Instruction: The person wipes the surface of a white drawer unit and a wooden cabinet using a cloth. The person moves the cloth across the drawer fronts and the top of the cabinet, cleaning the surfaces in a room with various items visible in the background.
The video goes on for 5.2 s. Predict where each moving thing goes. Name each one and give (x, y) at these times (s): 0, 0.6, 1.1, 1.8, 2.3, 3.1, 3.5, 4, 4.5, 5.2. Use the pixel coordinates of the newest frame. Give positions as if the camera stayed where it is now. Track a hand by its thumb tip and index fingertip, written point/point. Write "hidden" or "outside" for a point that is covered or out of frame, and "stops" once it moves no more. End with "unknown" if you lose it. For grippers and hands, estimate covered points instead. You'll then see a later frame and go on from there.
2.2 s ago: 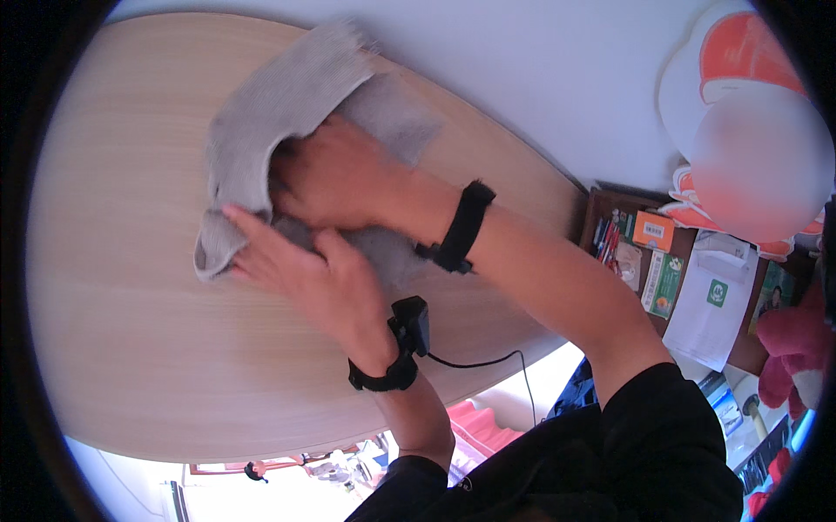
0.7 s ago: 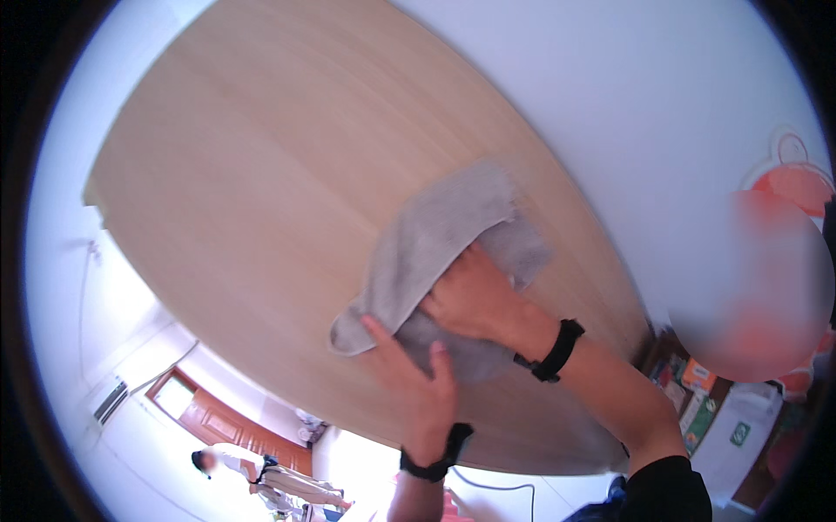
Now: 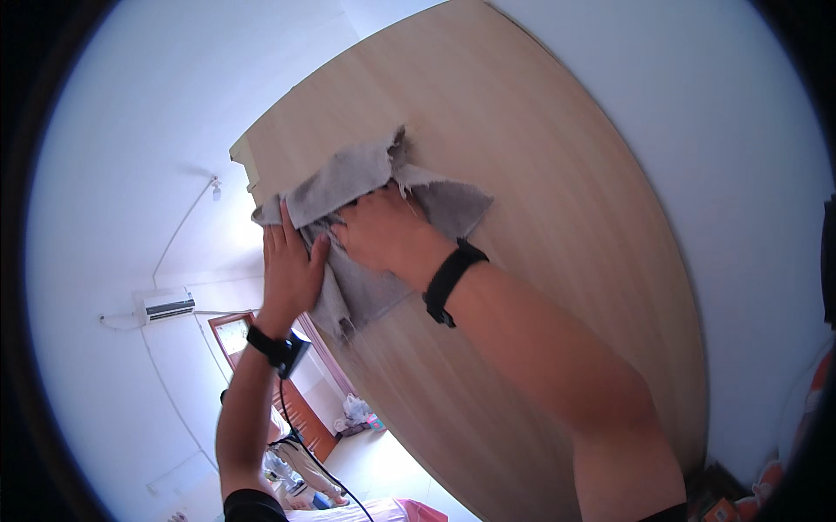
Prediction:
gray cloth: (359, 215) (363, 133) (416, 247) (554, 431) (549, 449) (611, 464) (506, 431) (423, 368) (387, 230) (438, 136)
left hand: (317, 240)/(274, 205) (321, 124)/(276, 111) (390, 200)/(357, 141) (498, 492)/(478, 443) (505, 489)/(463, 451) (582, 503)/(572, 460) (475, 456)/(423, 425) (398, 394)/(347, 354) (348, 254)/(320, 214) (415, 122)/(367, 94)
right hand: (332, 233)/(345, 218) (337, 127)/(344, 103) (477, 180)/(486, 171) (555, 445)/(561, 426) (531, 466)/(537, 438) (589, 476)/(604, 452) (482, 460)/(485, 432) (416, 402)/(414, 384) (359, 245)/(367, 224) (418, 114)/(441, 91)

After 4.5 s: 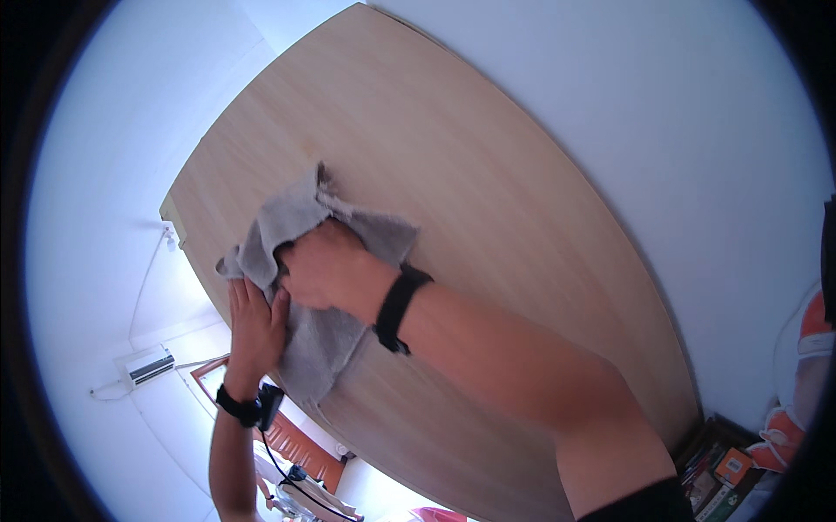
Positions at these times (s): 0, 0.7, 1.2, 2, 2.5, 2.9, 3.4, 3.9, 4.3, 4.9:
gray cloth: (313, 261) (348, 152) (500, 150) (501, 426) (504, 482) (611, 464) (532, 483) outside outside outside
left hand: (282, 292)/(248, 258) (321, 143)/(272, 125) (481, 120)/(441, 81) (472, 458)/(446, 432) (500, 503)/(481, 482) (600, 494)/(590, 467) (518, 520)/(498, 496) outside outside outside
right hand: (287, 282)/(294, 259) (321, 135)/(345, 104) (479, 127)/(486, 107) (471, 458)/(467, 428) (492, 495)/(489, 470) (586, 484)/(592, 460) (494, 512)/(506, 480) outside outside outside

